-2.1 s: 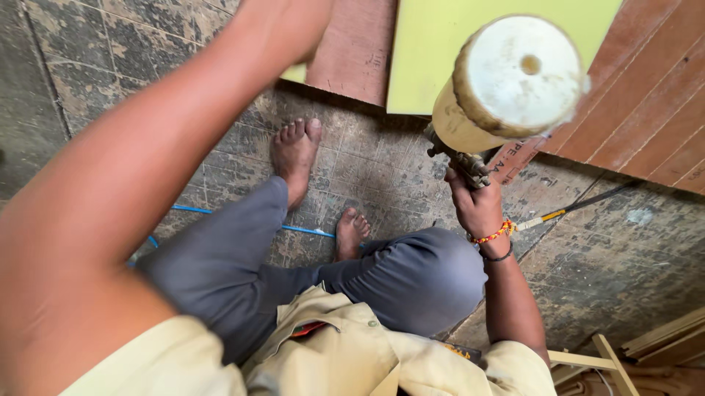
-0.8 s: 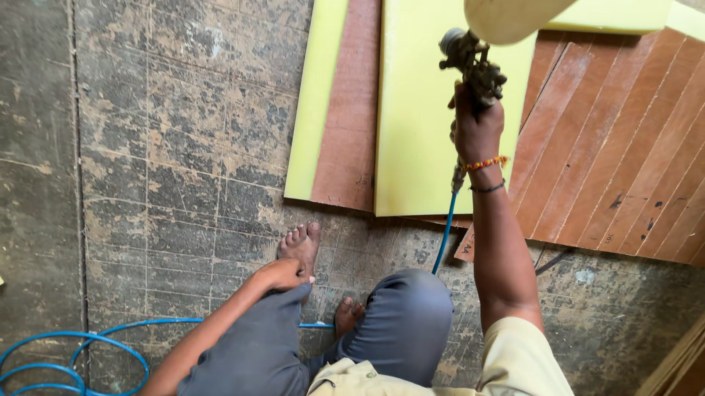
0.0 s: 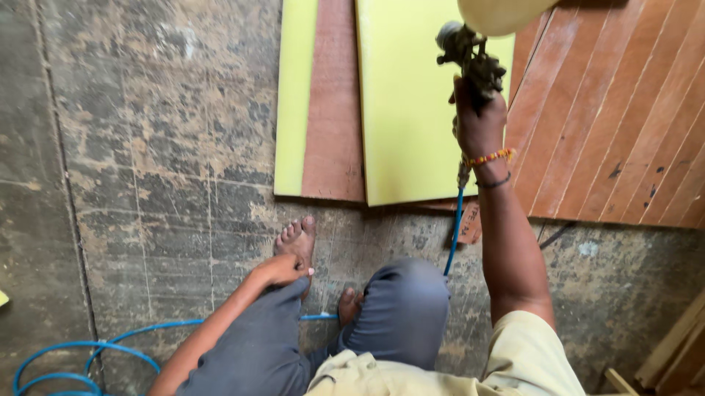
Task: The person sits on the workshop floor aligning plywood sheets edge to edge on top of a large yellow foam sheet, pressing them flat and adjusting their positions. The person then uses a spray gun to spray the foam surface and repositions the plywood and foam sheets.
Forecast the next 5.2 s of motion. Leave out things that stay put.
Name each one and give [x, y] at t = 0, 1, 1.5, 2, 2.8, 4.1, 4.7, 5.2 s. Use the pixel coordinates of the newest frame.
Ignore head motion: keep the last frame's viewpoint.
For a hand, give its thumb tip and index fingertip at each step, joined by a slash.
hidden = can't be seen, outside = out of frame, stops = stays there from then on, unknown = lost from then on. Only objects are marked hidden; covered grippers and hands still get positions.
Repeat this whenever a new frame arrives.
spray gun with plastic cup: [479, 46] [478, 191] [492, 43] [416, 49] [390, 115] [467, 263] outside [507, 391]
left hand: [312, 273]/[294, 275] [309, 275]/[290, 276] [310, 267]/[294, 267] [373, 160]/[339, 84] [395, 105]/[379, 53] [491, 268]/[484, 253] [431, 255]/[444, 244] [350, 148]/[341, 122]
right hand: [457, 82]/[457, 100] [458, 233]/[454, 227] [465, 78]/[461, 94] [415, 128]/[420, 108] [411, 238]/[406, 217] [419, 285]/[429, 275] [459, 385]/[460, 390] [500, 375]/[499, 384]

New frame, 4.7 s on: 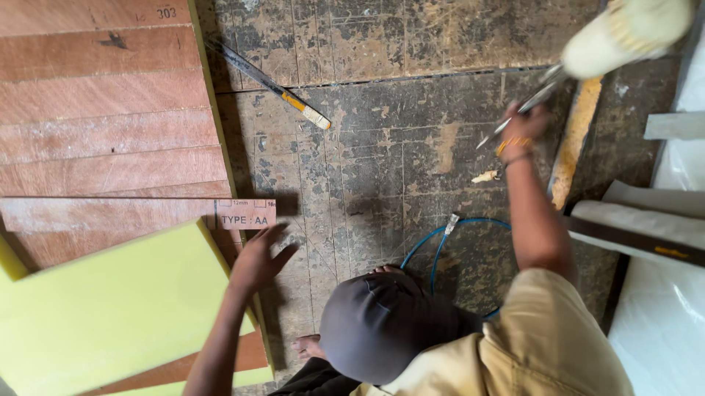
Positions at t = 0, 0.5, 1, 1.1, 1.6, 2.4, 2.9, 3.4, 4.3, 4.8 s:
spray gun with plastic cup: [589, 57] outside hidden hidden hidden hidden hidden hidden hidden hidden
rectangular yellow foam sheet: [110, 314] [110, 314] [110, 314] [110, 314] [110, 314] [113, 298] [77, 336] stops
plywood strip stamped TYPE AA: [116, 213] [116, 213] [116, 213] [116, 213] [159, 195] [134, 268] [149, 319] [164, 296] [191, 292] [193, 292]
left hand: [295, 249]/[286, 225] [209, 356]/[197, 354] outside outside [239, 348]/[224, 345] [204, 293]/[210, 288] outside/[79, 380] [105, 381]/[100, 384] [104, 387]/[111, 385] [104, 387]/[110, 386]
right hand: [513, 98]/[520, 98] [515, 7]/[531, 5] [432, 80]/[455, 50] [381, 132]/[388, 99] [295, 187]/[267, 169] [305, 206]/[274, 197] [256, 218]/[259, 221] [233, 176]/[243, 180] [282, 198]/[291, 197] [291, 196]/[302, 196]

